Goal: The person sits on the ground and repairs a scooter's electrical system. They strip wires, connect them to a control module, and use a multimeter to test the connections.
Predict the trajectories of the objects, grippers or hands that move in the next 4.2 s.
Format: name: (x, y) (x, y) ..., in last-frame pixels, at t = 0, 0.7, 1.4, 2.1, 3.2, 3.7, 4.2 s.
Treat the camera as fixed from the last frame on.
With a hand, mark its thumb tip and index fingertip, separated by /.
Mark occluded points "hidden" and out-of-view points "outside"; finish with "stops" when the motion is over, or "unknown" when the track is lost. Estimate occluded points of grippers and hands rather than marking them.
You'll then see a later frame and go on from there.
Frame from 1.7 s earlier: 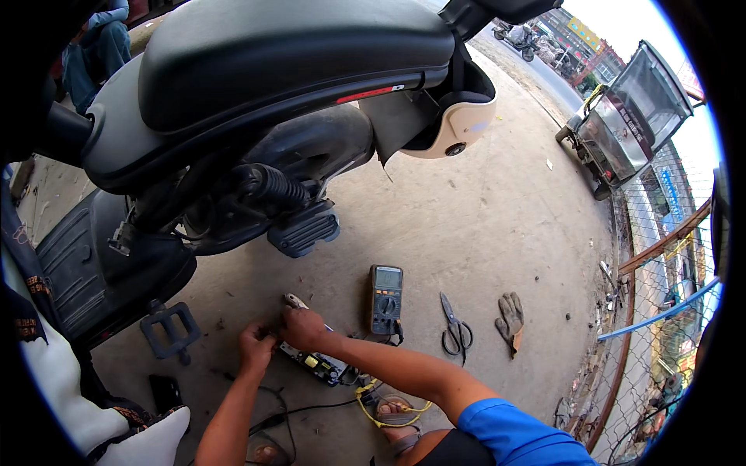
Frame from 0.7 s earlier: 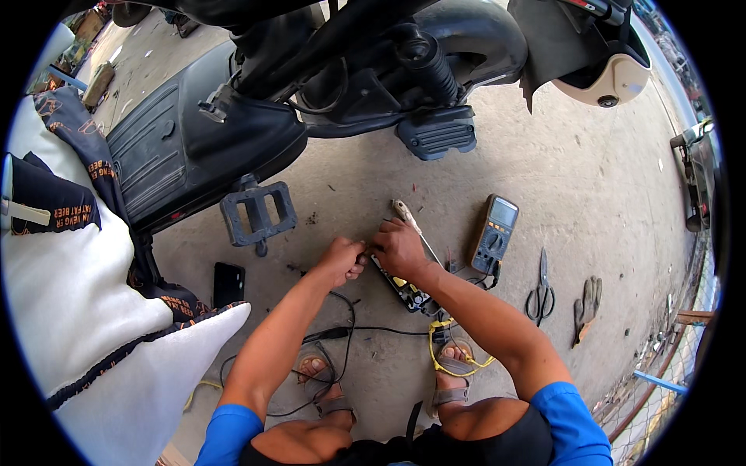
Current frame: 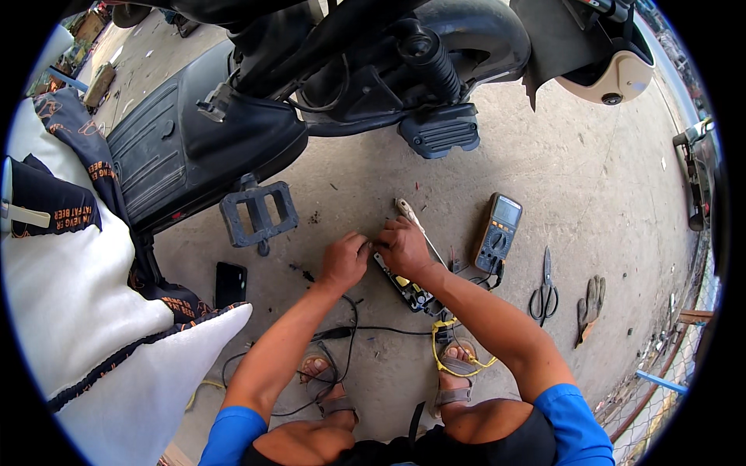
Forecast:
left hand: (367, 244)/(365, 245) (365, 248)/(366, 242) (364, 247)/(362, 239) (367, 249)/(363, 253) (381, 237)/(380, 247) (376, 245)/(374, 241) (372, 238)/(371, 238)
right hand: (380, 249)/(381, 246) (380, 249)/(384, 246) (380, 250)/(383, 247) (390, 247)/(393, 235) (390, 246)/(390, 242) stops

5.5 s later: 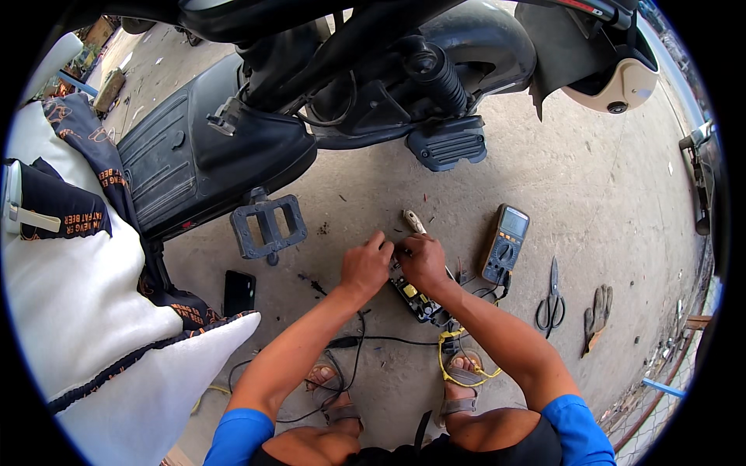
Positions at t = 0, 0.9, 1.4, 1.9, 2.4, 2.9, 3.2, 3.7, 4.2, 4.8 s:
black power cable: (360, 348) (360, 348) (360, 348) (360, 348) (361, 345) (369, 345) (370, 344) (373, 341) (379, 346) (386, 348)
left hand: (383, 256)/(385, 251) (372, 253)/(370, 249) (345, 252)/(344, 250) (301, 278)/(298, 290) (348, 286)/(344, 299) (381, 289)/(374, 295) (371, 270)/(371, 273) (374, 275)/(374, 277) (360, 279)/(364, 268) (374, 260)/(378, 241)
right hand: (398, 253)/(400, 252) (398, 250)/(400, 245) (400, 251)/(402, 240) (378, 288)/(380, 280) (369, 289)/(371, 281) (380, 276)/(378, 279) (379, 275)/(378, 280) (384, 269)/(382, 281) (381, 262)/(381, 278) (383, 262)/(382, 274)

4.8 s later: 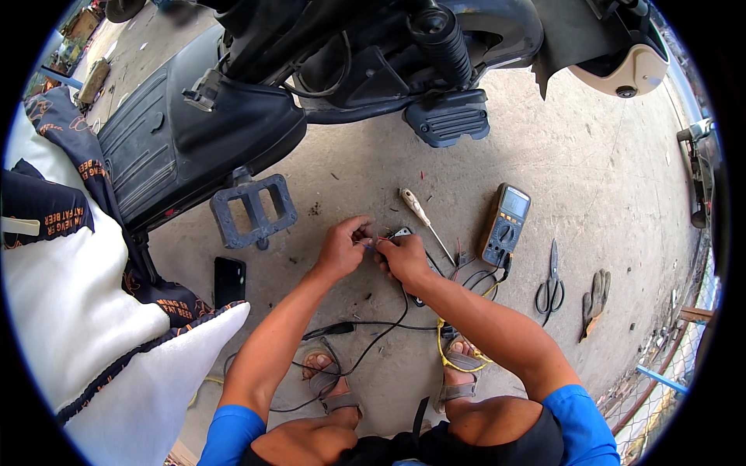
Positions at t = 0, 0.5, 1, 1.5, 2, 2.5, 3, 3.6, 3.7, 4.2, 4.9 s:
left hand: (368, 241)/(372, 221) (369, 246)/(375, 236) (365, 246)/(370, 232) (370, 247)/(368, 238) (371, 255)/(373, 248) (373, 254)/(374, 246) (377, 251)/(375, 253) (377, 251)/(375, 255) (373, 249)/(373, 250) (379, 255)/(376, 250) (367, 249)/(367, 243)
right hand: (378, 243)/(378, 255) (379, 248)/(382, 263) (383, 246)/(381, 257) (389, 244)/(386, 252) (388, 251)/(389, 257) stops

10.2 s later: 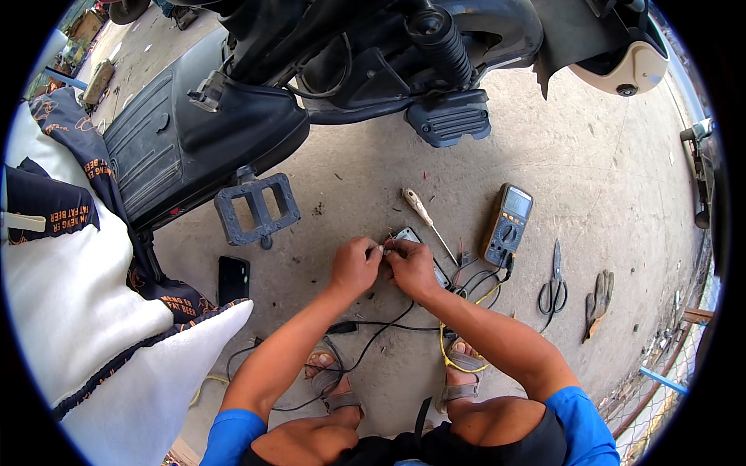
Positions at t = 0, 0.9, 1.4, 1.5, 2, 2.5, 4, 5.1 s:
black power cable: (380, 331) (383, 332) (383, 332) (385, 330) (383, 333) (383, 339) (380, 343) (390, 360)
left hand: (380, 246)/(372, 251) (381, 249)/(375, 251) (376, 247)/(371, 247) (379, 251)/(375, 248) (377, 246)/(376, 254) (382, 245)/(373, 245) (389, 249)/(386, 259) (364, 259)/(367, 272)
right hand: (389, 251)/(384, 247) (391, 252)/(386, 247) (390, 252)/(385, 248) (391, 252)/(386, 248) (391, 253)/(391, 256) (392, 257)/(394, 261) (387, 263)/(390, 267) (469, 283)/(470, 276)

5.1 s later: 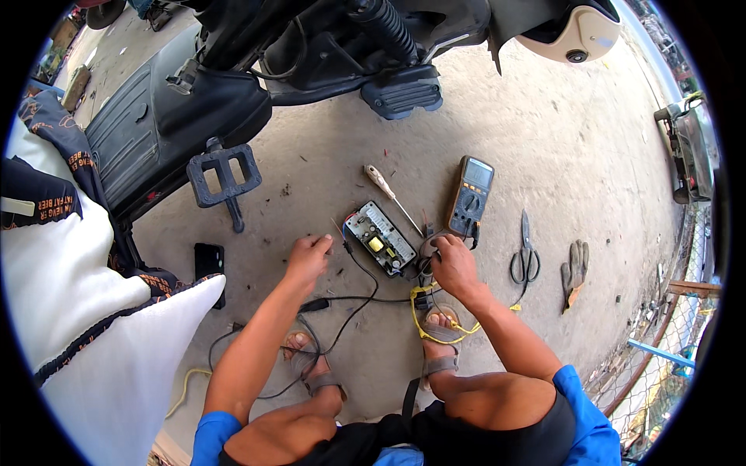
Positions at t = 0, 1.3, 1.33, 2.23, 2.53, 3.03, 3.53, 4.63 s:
roll of black electrical tape: (434, 256) (391, 316) (388, 322) (374, 372) (363, 365) (352, 362) (358, 368) (364, 359)
left hand: (329, 236)/(333, 248) (356, 347)/(346, 339) (360, 352)/(347, 338) (363, 363)/(358, 349) (376, 370)/(366, 359) (357, 364)/(357, 359) (337, 358)/(340, 351) (345, 350)/(339, 350)
right hand: (434, 253)/(435, 247) (398, 293)/(388, 283) (397, 298)/(385, 289) (388, 343)/(382, 340) (382, 351)/(368, 338) (371, 348)/(356, 318) (369, 374)/(356, 332) (357, 367)/(353, 325)

